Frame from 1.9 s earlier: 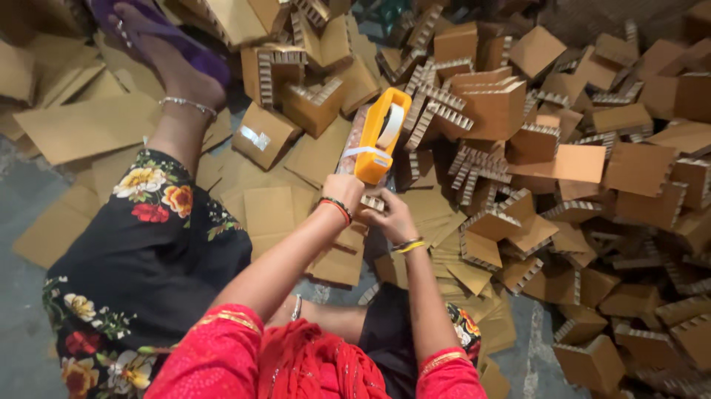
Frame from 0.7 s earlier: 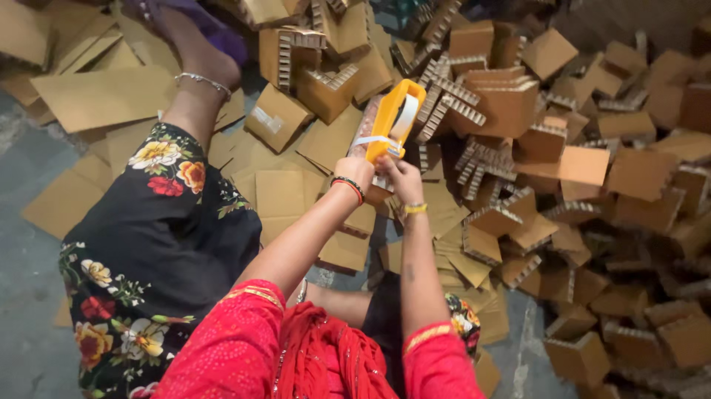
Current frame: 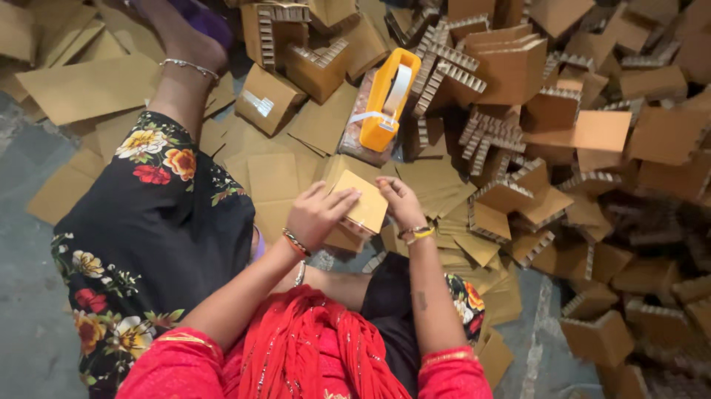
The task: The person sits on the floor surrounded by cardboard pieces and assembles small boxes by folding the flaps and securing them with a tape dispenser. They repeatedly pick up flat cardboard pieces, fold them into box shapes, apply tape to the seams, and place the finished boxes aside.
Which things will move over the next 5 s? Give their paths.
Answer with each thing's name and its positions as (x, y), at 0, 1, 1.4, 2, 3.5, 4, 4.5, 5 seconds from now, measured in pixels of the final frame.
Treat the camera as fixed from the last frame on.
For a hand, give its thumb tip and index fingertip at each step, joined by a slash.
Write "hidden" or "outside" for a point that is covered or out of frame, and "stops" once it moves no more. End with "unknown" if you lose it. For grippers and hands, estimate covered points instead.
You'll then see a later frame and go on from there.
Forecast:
honeycomb cardboard corner box: (355, 208) (362, 202) (365, 198) (373, 186) (374, 190) (369, 234) (367, 211) (373, 191)
left hand: (341, 215)/(356, 194) (368, 169)/(369, 166) (367, 171)/(365, 176) (366, 154)/(364, 161) (365, 159)/(361, 164) (368, 203)/(364, 209) (400, 200)/(399, 184) (354, 183)/(367, 175)
right hand: (381, 184)/(378, 179) (367, 190)/(376, 174) (405, 131)/(400, 134) (369, 188)/(370, 210) (380, 157)/(377, 162) (368, 216)/(364, 215) (366, 199)/(375, 184) (402, 162)/(400, 159)

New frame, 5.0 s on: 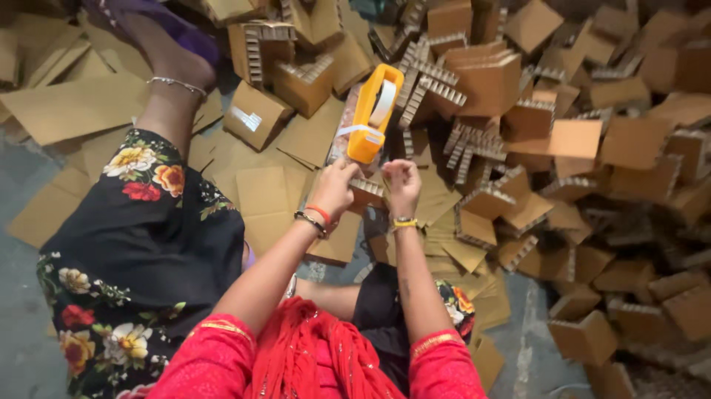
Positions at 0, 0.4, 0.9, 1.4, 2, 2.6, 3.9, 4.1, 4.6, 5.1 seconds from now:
honeycomb cardboard corner box: (364, 194) (372, 187) (376, 182) (373, 187) (357, 226) (251, 97) hidden hidden hidden hidden
honeycomb cardboard corner box: (481, 214) (481, 214) (481, 214) (481, 214) (481, 214) (479, 202) (324, 237) (323, 235) (341, 223) (338, 215)
creased tan cardboard sheet: hidden hidden hidden hidden hidden (335, 205) (335, 205) (331, 188) (344, 183) (350, 179)
left hand: (345, 187)/(358, 178) (349, 183)/(359, 172) (365, 181)/(359, 164) (360, 178)/(359, 164) (365, 242)/(368, 236) (285, 106)/(283, 98) (340, 180)/(332, 185) (329, 202)/(333, 202) (325, 213)/(329, 200) (327, 209)/(320, 195)
right hand: (390, 163)/(389, 160) (391, 133)/(386, 138) (365, 190)/(370, 202) (376, 154)/(373, 160) (375, 220)/(374, 204) (482, 202)/(498, 181) (342, 226)/(338, 209) (338, 226)/(341, 204) (421, 171)/(428, 165) (403, 192)/(433, 174)

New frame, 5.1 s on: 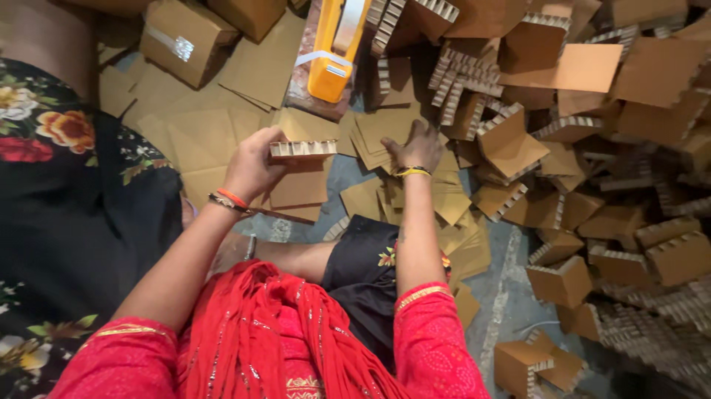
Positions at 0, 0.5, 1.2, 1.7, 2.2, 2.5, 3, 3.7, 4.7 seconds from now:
honeycomb cardboard corner box: (300, 170) (302, 167) (292, 171) (275, 175) (299, 177) (301, 187) (296, 188) (319, 145) (319, 129)
small square cardboard sheet: (391, 131) (384, 130) (365, 175) (297, 185) hidden hidden hidden hidden hidden
creased tan cardboard sheet: (306, 125) (306, 125) (290, 127) (269, 134) (299, 137) (306, 169) (300, 167) hidden hidden
left hand: (289, 163)/(280, 145) (291, 159)/(281, 141) (286, 162)/(283, 140) (280, 167)/(297, 147) (291, 174)/(293, 153) (296, 166)/(301, 147) (294, 177)/(308, 149) (302, 139)/(308, 120) (303, 108)/(316, 106)
right hand: (383, 142)/(417, 121) (366, 150)/(397, 122) (399, 159)/(394, 146) (292, 174)/(288, 162) (328, 168)/(349, 125) (320, 186)/(314, 161) (307, 190)/(306, 162) (334, 151)/(338, 132) (320, 130)/(349, 112)

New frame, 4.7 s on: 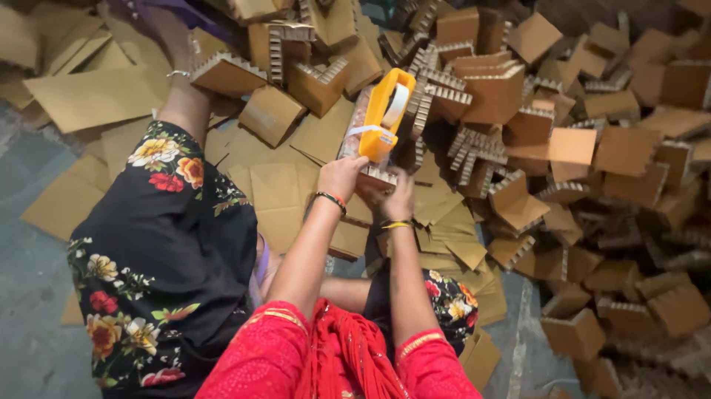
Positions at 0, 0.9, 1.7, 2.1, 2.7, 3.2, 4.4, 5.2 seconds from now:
honeycomb cardboard corner box: (375, 183) (361, 204) (369, 204) (371, 199) (379, 191) (377, 186) (374, 195) (370, 197)
left hand: (354, 167)/(364, 166) (342, 203)/(349, 193) (372, 190)/(371, 170) (357, 190)/(363, 182) (365, 178)/(373, 168) (364, 179)/(371, 171) (361, 191)/(375, 176) (369, 182)/(375, 170)
right hand: (367, 185)/(391, 172) (401, 193)/(382, 191) (375, 203)/(377, 187) (401, 142)/(395, 144) (372, 201)/(376, 215) (385, 159)/(380, 164) (365, 199)/(373, 180) (391, 190)/(386, 191)

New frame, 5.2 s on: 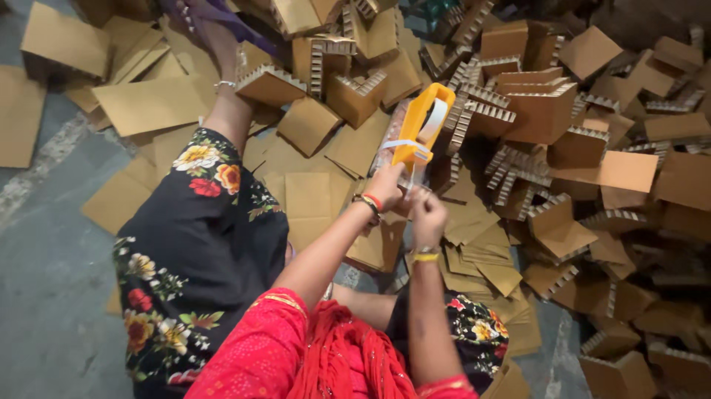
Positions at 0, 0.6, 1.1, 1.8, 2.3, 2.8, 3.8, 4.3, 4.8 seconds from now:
honeycomb cardboard corner box: (397, 199) (405, 193) (391, 216) (327, 80) hidden hidden hidden (268, 15) (268, 15)
honeycomb cardboard corner box: (452, 175) (452, 175) (452, 175) (452, 150) (416, 191) (392, 221) (379, 236) (385, 236) (386, 231)
creased tan cardboard sheet: hidden hidden hidden (384, 199) (384, 199) (384, 199) (391, 197) (404, 195) (407, 188)
left hand: (395, 184)/(402, 172) (391, 185)/(399, 172) (395, 224)/(405, 214) (345, 111)/(328, 89) (364, 227)/(357, 204) (361, 227)/(360, 201) (384, 178)/(375, 182) (361, 221)/(383, 212) (363, 215)/(385, 206)
right hand: (418, 193)/(412, 194) (422, 172)/(412, 172) (413, 214)/(408, 213) (433, 176)/(445, 157) (420, 215)/(425, 190) (399, 217)/(412, 191) (388, 223)/(379, 201) (440, 188)/(444, 174) (436, 194)/(460, 177)

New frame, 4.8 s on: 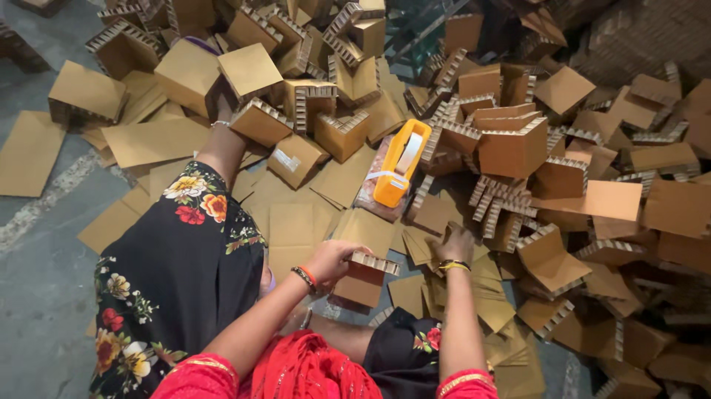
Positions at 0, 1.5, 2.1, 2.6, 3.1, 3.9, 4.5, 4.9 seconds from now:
honeycomb cardboard corner box: (364, 277) (359, 271) (375, 268) (374, 258) (377, 257) (384, 237) (388, 238) (388, 253)
left hand: (348, 261)/(369, 252) (356, 258)/(364, 243) (372, 268)/(374, 251) (370, 256)/(372, 240) (366, 240)/(369, 242) (376, 220)/(381, 222) (377, 224)/(385, 225) (377, 246)/(386, 237)
right hand: (428, 239)/(452, 222) (374, 280)/(395, 259) (382, 264)/(396, 246) (379, 259)/(393, 246) (402, 235)/(405, 217) (406, 237)/(401, 241) (402, 220)/(398, 220) (400, 239)/(394, 237)

